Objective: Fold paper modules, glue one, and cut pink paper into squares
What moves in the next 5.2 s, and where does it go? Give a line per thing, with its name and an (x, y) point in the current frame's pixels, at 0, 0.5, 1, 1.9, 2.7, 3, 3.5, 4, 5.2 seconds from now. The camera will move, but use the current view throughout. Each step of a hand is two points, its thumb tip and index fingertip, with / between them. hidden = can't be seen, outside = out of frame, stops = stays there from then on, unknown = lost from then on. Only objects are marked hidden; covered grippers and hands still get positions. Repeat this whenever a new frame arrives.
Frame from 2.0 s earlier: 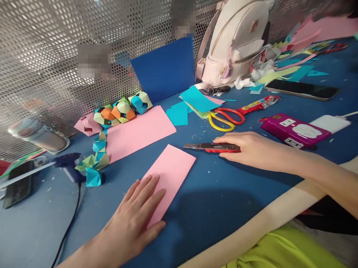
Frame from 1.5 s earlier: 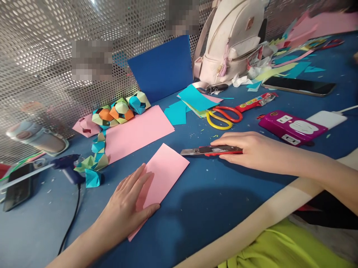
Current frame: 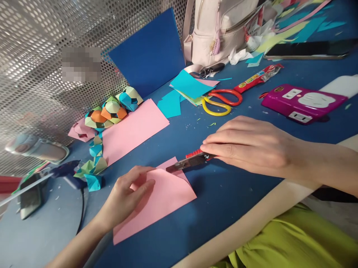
folded pink paper: (156, 197) (149, 186) stops
red and black utility knife: (197, 159) (216, 154) (218, 162) (218, 166) (217, 173) (215, 176) (213, 180) (211, 182) (196, 193)
left hand: (151, 180)/(152, 169) (145, 169)/(144, 160) (145, 187)/(158, 173) (146, 188)/(160, 174) unknown
right hand: (218, 152)/(200, 153) (225, 154)/(210, 153) (225, 161)/(211, 162) (226, 166)/(213, 166) (227, 173)/(214, 176) (226, 176)/(211, 179) (222, 181)/(206, 180) (220, 182)/(206, 184) (205, 192)/(192, 191)

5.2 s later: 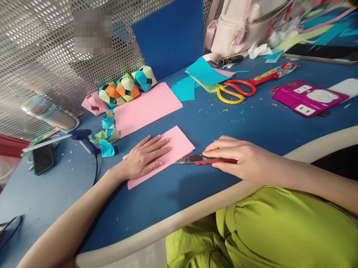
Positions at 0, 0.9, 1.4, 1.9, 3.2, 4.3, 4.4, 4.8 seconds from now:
red and black utility knife: (205, 160) (192, 165) (188, 168) (178, 173) (163, 182) (200, 111) (204, 112) (214, 117)
right hand: (214, 159)/(201, 159) (199, 165)/(188, 164) (192, 167)/(181, 167) (185, 173)/(174, 175) (169, 183)/(158, 187) (203, 116)/(196, 110) (210, 115)/(203, 113) (185, 136)/(181, 128)

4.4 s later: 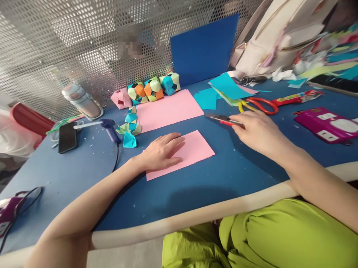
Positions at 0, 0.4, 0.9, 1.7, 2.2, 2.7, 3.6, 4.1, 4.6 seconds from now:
folded pink paper: (179, 155) (178, 156) (175, 157) (179, 152) (174, 149) (173, 146) (179, 139) (185, 137) (179, 151)
red and black utility knife: (227, 121) (238, 126) stops
left hand: (182, 160)/(185, 140) (181, 159)/(186, 139) (179, 160)/(184, 134) (174, 138)/(169, 148) (169, 133)/(162, 143) (170, 131)/(161, 142) (171, 130)/(164, 138) (175, 137)/(169, 140) (169, 135)/(168, 135)
right hand: (234, 124)/(227, 121) (207, 139)/(203, 132) (194, 140)/(191, 122) (197, 132)/(196, 131) (197, 129)/(199, 132) (198, 128)/(203, 133) (191, 136)/(196, 140) (194, 134)/(200, 139) (200, 137)/(186, 138)

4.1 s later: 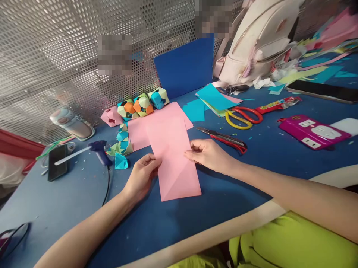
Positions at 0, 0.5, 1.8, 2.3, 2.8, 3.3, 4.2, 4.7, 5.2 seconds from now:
folded pink paper: (175, 158) (170, 173) (175, 153) (174, 152) (174, 152) (173, 151) (176, 158) (175, 156) (175, 155)
left hand: (164, 160)/(159, 161) (159, 158)/(158, 156) (155, 155)/(164, 155) (162, 159)/(160, 159) (163, 160)/(160, 159) (162, 160)/(158, 160) (162, 165)/(165, 165) (162, 161)/(166, 160) (164, 162)/(167, 164)
right hand: (183, 154)/(190, 158) (189, 157)/(175, 159) (196, 143)/(181, 143) (196, 142)/(181, 142) (195, 142)/(181, 141) (195, 143)/(180, 142) (183, 159)/(181, 154) (182, 157)/(178, 152) (182, 156)/(178, 150)

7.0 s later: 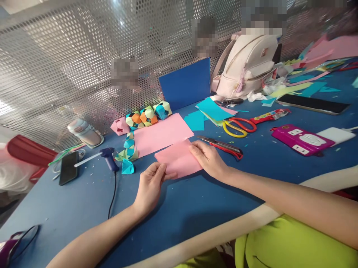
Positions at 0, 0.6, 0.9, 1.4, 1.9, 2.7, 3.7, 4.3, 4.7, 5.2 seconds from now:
folded pink paper: (179, 159) (183, 160) (185, 162) (183, 159) (177, 155) (175, 153) (177, 156) (175, 165) (174, 171) (176, 169)
left hand: (167, 165)/(167, 172) (171, 165)/(169, 173) (173, 167)/(170, 175) (171, 164)/(169, 172) (167, 159)/(166, 165) (164, 156)/(160, 164) (167, 159)/(164, 167) (166, 160)/(160, 167) (167, 163)/(160, 171) (169, 162)/(166, 166)
right hand: (189, 146)/(192, 154) (197, 139)/(203, 153) (192, 142)/(201, 154) (192, 142)/(203, 154) (191, 146)/(199, 155) (188, 148)/(198, 157) (186, 147)/(201, 157) (189, 144)/(195, 155) (193, 147)/(199, 154) (229, 154)/(222, 147)

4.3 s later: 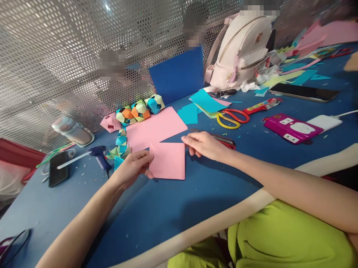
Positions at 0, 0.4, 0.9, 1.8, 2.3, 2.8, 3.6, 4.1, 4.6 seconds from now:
folded pink paper: (167, 161) (167, 166) (169, 165) (177, 149) (172, 152) (173, 151) (172, 145) stops
left hand: (157, 156)/(152, 164) (160, 159)/(153, 167) (161, 157)/(159, 162) (162, 145)/(162, 141) (163, 152)/(165, 159) (166, 153)/(166, 163) (163, 150)/(160, 155) (159, 149)/(154, 156) (157, 153)/(157, 153)
right hand: (181, 138)/(187, 150) (186, 141)/(192, 148) (222, 146)/(216, 139) (184, 148)/(183, 152) (182, 144)/(188, 151) (184, 143)/(193, 152) (184, 154)/(188, 153) (188, 146)/(186, 144) (174, 164)/(176, 168)

